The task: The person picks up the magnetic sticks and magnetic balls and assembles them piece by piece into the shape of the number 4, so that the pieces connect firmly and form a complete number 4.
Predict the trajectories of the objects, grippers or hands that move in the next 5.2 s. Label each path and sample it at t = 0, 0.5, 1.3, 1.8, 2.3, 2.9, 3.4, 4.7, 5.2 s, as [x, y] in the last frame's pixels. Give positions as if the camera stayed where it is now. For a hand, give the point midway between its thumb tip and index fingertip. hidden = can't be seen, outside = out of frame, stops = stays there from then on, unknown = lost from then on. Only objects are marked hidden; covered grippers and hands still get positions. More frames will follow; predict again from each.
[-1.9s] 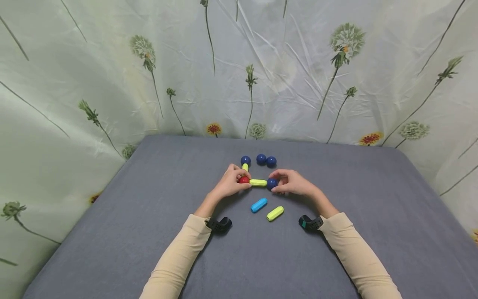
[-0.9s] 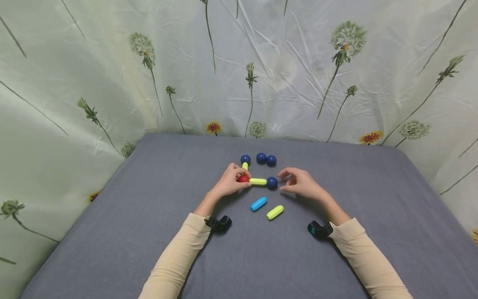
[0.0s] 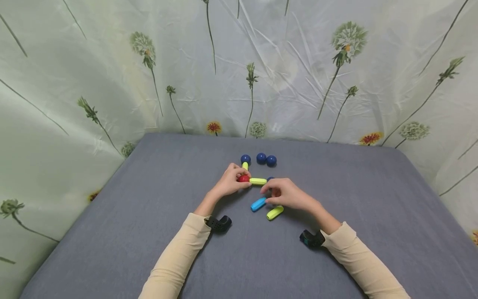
light blue magnetic stick: [258, 204] [259, 204] [258, 196] [261, 187] [272, 177] [279, 170] [276, 170] [272, 170] [272, 171]
right hand: [261, 199] [254, 206] [250, 197] [255, 187] [267, 173] [277, 166] [275, 166] [270, 168] [271, 169]

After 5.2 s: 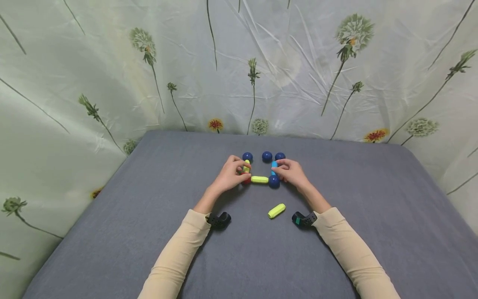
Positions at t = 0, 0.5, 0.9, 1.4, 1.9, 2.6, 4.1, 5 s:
left hand: [249, 173] [257, 157] [265, 154] [267, 153] [271, 158] [269, 158] [267, 161] [261, 173]

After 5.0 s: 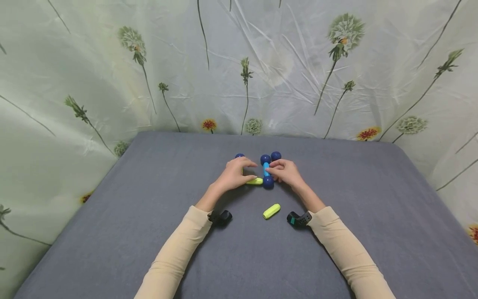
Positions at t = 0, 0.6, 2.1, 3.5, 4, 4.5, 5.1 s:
yellow magnetic stick: [272, 211] [272, 211] [272, 211] [271, 211] [269, 211] [272, 200] [271, 196]
left hand: [255, 173] [249, 182] stops
right hand: [266, 169] [269, 170] [284, 158] [281, 211] [270, 212] [269, 203] [268, 197]

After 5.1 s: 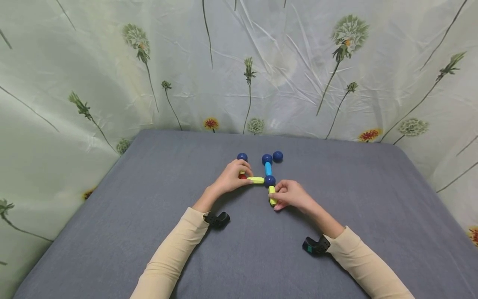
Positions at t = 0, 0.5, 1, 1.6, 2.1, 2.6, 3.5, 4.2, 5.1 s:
dark blue magnetic ball: [278, 156] [278, 156] [278, 156] [278, 156] [278, 156] [278, 156] [280, 158] [287, 167] [291, 193]
right hand: [270, 197] [269, 195] [270, 193] [280, 181] [285, 164] [282, 155] [274, 157] [283, 165] [286, 194]

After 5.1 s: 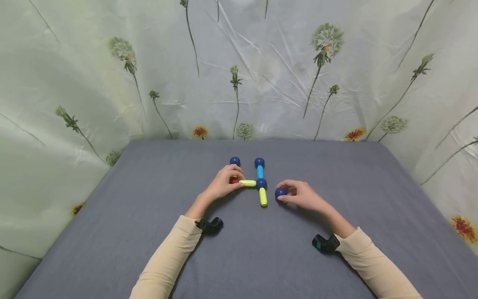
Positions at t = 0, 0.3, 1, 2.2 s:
dark blue magnetic ball: [281, 194] [278, 198] [273, 209] [263, 211]
right hand: [276, 195] [274, 200] [269, 211] [262, 211]

